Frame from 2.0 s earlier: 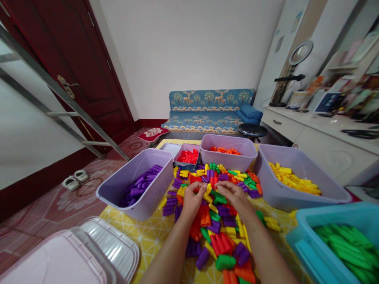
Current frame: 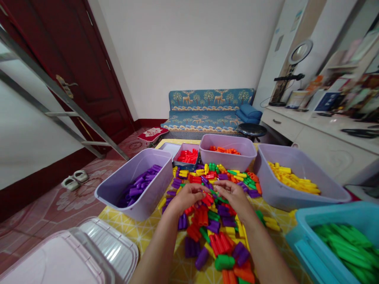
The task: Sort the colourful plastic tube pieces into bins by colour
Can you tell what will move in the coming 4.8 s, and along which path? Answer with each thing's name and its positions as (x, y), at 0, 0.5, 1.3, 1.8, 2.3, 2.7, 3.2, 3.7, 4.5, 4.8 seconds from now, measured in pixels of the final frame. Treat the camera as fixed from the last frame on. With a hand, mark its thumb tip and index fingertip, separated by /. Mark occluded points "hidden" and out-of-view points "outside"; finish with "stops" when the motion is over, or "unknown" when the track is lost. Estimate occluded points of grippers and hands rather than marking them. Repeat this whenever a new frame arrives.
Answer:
green tube piece: hidden (223, 197) (206, 190) (209, 189) hidden hidden hidden hidden hidden hidden
left hand: (207, 194)/(209, 192) (200, 186)/(200, 177) (211, 201)/(216, 185) (211, 201)/(215, 191) (212, 201)/(214, 191) (212, 200)/(214, 192) (212, 202)/(213, 191) (213, 202)/(213, 192) (215, 198)/(214, 191) (211, 192)/(212, 189)
right hand: (216, 187)/(214, 184) (221, 186)/(220, 185) (209, 193)/(204, 190) (215, 191)/(215, 189) unknown

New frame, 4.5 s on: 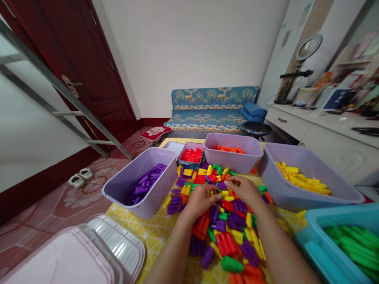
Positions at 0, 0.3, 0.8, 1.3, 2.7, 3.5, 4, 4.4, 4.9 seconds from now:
red tube piece: hidden hidden hidden hidden hidden (213, 190) (229, 181) (223, 182) (216, 189)
left hand: (220, 197)/(219, 190) (217, 191)/(217, 188) (217, 194)/(218, 189) (217, 194)/(218, 190) (209, 188)/(210, 183) (220, 197)/(220, 193) (218, 195)/(218, 192) (218, 196)/(216, 185) (214, 190)/(216, 188)
right hand: (226, 181)/(228, 180) (238, 178)/(243, 178) (227, 198)/(224, 188) outside (233, 197)/(229, 184) (219, 189)/(217, 188) (232, 185)/(231, 183) (227, 186)/(226, 183) (227, 186)/(224, 183)

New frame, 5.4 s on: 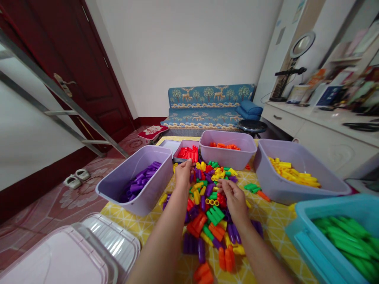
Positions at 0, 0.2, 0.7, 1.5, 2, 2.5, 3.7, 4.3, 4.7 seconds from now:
yellow tube piece: hidden hidden hidden (214, 182) (215, 183) (220, 180) (216, 186) (266, 162) hidden
left hand: (194, 158)/(196, 163) (199, 165)/(199, 161) (207, 173)/(211, 165) (212, 185)/(214, 178) (208, 179)/(214, 184) (211, 183)/(209, 172) (212, 184)/(213, 183) (212, 183)/(213, 185) (207, 182)/(210, 179)
right hand: (224, 182)/(219, 181) (224, 182)/(219, 182) (224, 182)/(218, 183) (219, 185)/(218, 179) (221, 184)/(218, 180) (223, 183)/(223, 178) (213, 188)/(212, 183) (266, 169)/(272, 162) (228, 178)/(232, 166)

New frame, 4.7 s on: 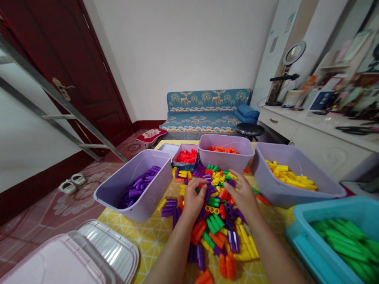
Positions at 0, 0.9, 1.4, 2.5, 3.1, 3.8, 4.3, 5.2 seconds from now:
yellow tube piece: hidden (209, 180) (208, 183) (284, 168) hidden hidden hidden hidden
small yellow tube piece: hidden hidden hidden (201, 182) (210, 185) (213, 190) (216, 189) hidden
left hand: (207, 186)/(209, 184) (206, 184)/(207, 182) (211, 188)/(207, 177) (203, 182)/(202, 175) (209, 187)/(211, 180) (209, 187)/(211, 188) (200, 182)/(200, 181) (205, 191)/(207, 187)
right hand: (227, 182)/(231, 170) (211, 193)/(211, 184) (212, 190)/(212, 187) (280, 173)/(284, 178) (212, 189)/(211, 181) (213, 191)/(218, 198) (219, 187)/(219, 185) (213, 195)/(210, 189)

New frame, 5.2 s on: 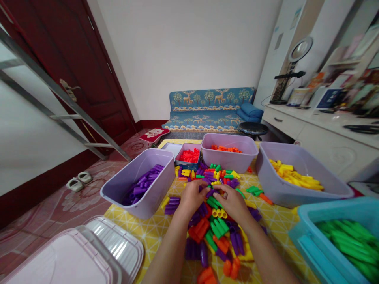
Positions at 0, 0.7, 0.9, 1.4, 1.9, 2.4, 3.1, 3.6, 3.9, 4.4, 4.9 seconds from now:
purple tube pieces: (211, 192) (173, 167) (156, 173) (162, 166) hidden hidden hidden hidden hidden hidden hidden
yellow tube piece: hidden hidden hidden hidden hidden (217, 189) (293, 166) hidden hidden hidden hidden
left hand: (208, 190)/(209, 185) (170, 163)/(174, 164) (152, 171)/(156, 165) (162, 169)/(165, 159) (154, 171)/(159, 158) (207, 194)/(212, 180) (210, 190)/(210, 181) (207, 187)/(208, 177) (207, 187)/(209, 181) (209, 186)/(212, 182) (209, 187)/(212, 185)
right hand: (216, 194)/(213, 188) (216, 196)/(212, 191) (215, 195)/(212, 191) (215, 196)/(212, 191) (215, 195)/(211, 191) (215, 194)/(212, 188) (266, 170)/(296, 164) (223, 191)/(219, 182) (220, 196)/(214, 187) (216, 196)/(212, 187) (214, 194)/(213, 188)

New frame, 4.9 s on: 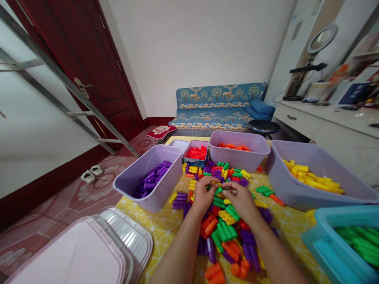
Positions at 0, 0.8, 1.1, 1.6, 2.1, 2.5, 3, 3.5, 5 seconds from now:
yellow tube piece: (223, 188) (223, 188) (223, 187) (248, 171) (306, 166) hidden hidden hidden hidden
purple tube piece: hidden hidden hidden (181, 201) (181, 201) (181, 201) (181, 201) hidden (163, 158)
left hand: (217, 185)/(221, 182) (220, 184)/(218, 188) (219, 183)/(219, 187) (219, 181)/(222, 186) (220, 182)/(223, 187) (220, 183)/(222, 188) (217, 180)/(219, 183) (185, 204)/(193, 195) (161, 164)/(149, 160)
right hand: (223, 191)/(221, 186) (223, 190)/(220, 187) (224, 189)/(221, 185) (256, 173)/(255, 171) (305, 171)/(305, 171) (268, 170)/(268, 167) (225, 204)/(221, 191) (224, 203)/(221, 192) (219, 198)/(216, 193)

